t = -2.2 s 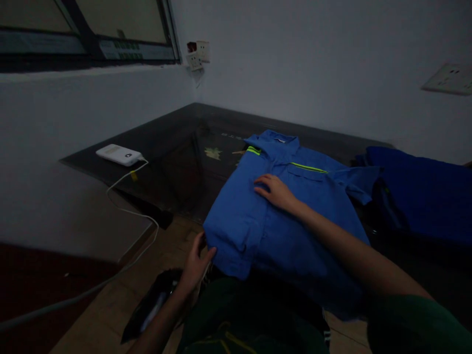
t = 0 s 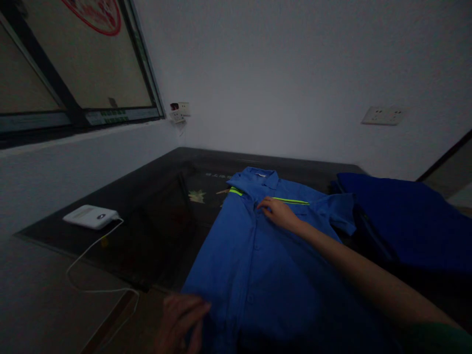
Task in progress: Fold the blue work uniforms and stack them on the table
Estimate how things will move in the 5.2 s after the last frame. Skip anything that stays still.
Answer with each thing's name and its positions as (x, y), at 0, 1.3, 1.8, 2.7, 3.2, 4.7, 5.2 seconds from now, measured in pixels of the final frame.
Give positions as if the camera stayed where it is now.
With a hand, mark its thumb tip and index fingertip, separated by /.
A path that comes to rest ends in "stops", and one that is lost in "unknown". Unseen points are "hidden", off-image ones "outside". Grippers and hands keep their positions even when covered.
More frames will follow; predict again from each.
blue work shirt with neon stripes: (284, 251) (269, 223) (269, 226) (269, 229) (267, 232) (268, 240) (268, 240)
left hand: (196, 323)/(212, 313) (244, 166)/(243, 168) (237, 168)/(240, 170) (246, 178)/(247, 176) (247, 180)/(245, 174) (253, 205)/(254, 205) (252, 205)/(252, 207)
right hand: (264, 210)/(257, 210) (270, 181)/(268, 171) (278, 192)/(280, 189) (280, 187)/(281, 186) (279, 187)/(278, 181) (257, 212)/(253, 211) (256, 200)/(257, 204)

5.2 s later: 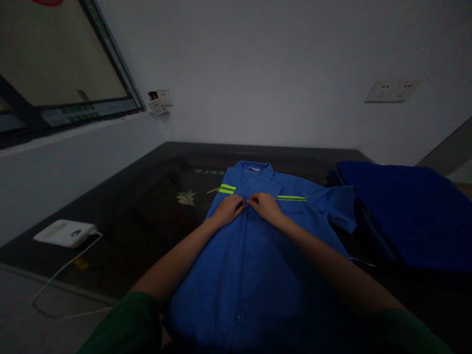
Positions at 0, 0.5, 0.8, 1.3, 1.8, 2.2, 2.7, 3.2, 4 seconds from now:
left hand: (244, 206)/(244, 207) (241, 207)/(245, 201) (240, 207)/(245, 200) (240, 184)/(242, 177) (240, 183)/(239, 175) (240, 183)/(239, 175) (242, 187)/(247, 186) (244, 194)/(243, 201) (244, 195)/(245, 200)
right hand: (248, 201)/(249, 204) (247, 207)/(249, 205) (246, 210)/(245, 205) (250, 221)/(244, 210) (247, 224)/(243, 209) (251, 220)/(244, 209) (259, 214)/(259, 211) (259, 210)/(257, 212) (250, 215)/(249, 211)

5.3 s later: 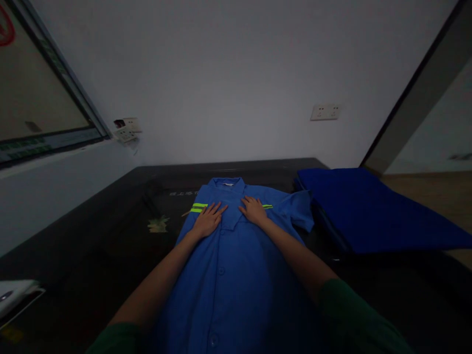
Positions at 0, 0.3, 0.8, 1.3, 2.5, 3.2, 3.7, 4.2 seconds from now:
blue work shirt with neon stripes: (236, 256) (236, 256) (239, 270) (252, 282) (225, 276) (224, 270) (223, 279) (225, 275)
left hand: (221, 216)/(227, 207) (226, 207)/(226, 196) (309, 221)/(322, 218) (274, 189)/(275, 179) (213, 209)/(216, 201) outside outside (268, 246)/(265, 226)
right hand: (239, 207)/(241, 199) (263, 236)/(257, 222) outside outside outside outside outside outside

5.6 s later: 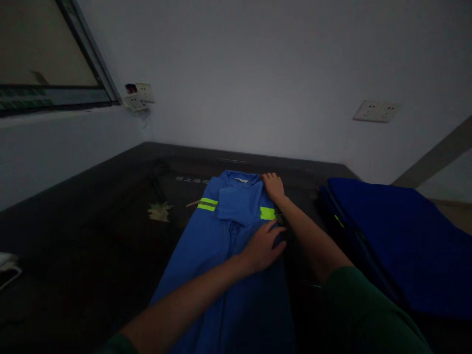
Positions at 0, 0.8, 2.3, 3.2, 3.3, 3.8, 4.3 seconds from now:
blue work shirt with neon stripes: (229, 256) (226, 265) (226, 278) (226, 280) (226, 281) (226, 283) (223, 311)
left hand: (282, 240)/(285, 227) (217, 198)/(219, 185) (230, 233)/(235, 229) (225, 225)/(229, 223) (229, 229)/(235, 223) (233, 237)/(239, 233) outside
right hand: (265, 180)/(262, 179) (254, 192)/(258, 189) (244, 228)/(241, 234) (246, 228)/(243, 234) (246, 228)/(243, 234) (240, 229)/(236, 229) (252, 222)/(250, 223)

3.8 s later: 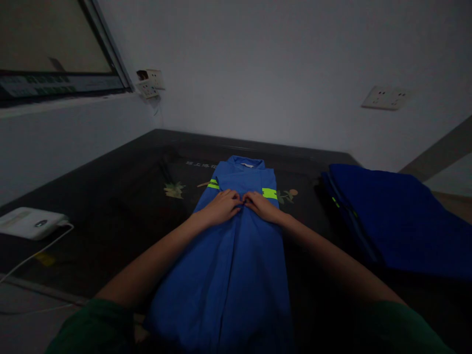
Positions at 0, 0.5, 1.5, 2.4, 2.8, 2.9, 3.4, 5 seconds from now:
blue work shirt with neon stripes: (233, 244) (232, 257) (236, 248) (232, 249) (233, 251) (232, 251) (233, 250) (234, 256)
left hand: (239, 208)/(244, 206) outside/(221, 353) (239, 207)/(244, 204) (234, 191)/(234, 193) (237, 195)/(239, 194) (236, 202)/(238, 201) (229, 199)/(233, 199) outside
right hand: (246, 203)/(242, 203) (256, 197)/(254, 198) (250, 211)/(244, 211) (259, 213)/(254, 215) (255, 207)/(247, 210) (252, 208)/(246, 210) (254, 205)/(249, 206) (241, 208)/(238, 205)

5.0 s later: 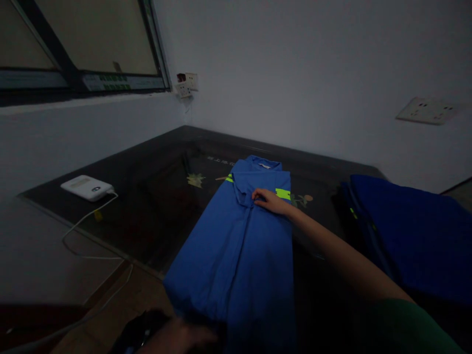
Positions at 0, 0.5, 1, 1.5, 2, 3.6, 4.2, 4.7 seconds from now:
blue work shirt with neon stripes: (243, 244) (246, 241) (245, 236) (243, 232) (244, 249) outside outside (255, 249)
left hand: (214, 337)/(221, 334) (248, 205)/(256, 202) (245, 213)/(251, 204) (253, 229)/(258, 210) (242, 221)/(249, 206) unknown
right hand: (255, 202)/(253, 200) (260, 202)/(258, 200) (258, 200)/(256, 198) (259, 199)/(253, 192) (274, 212)/(268, 203) unknown

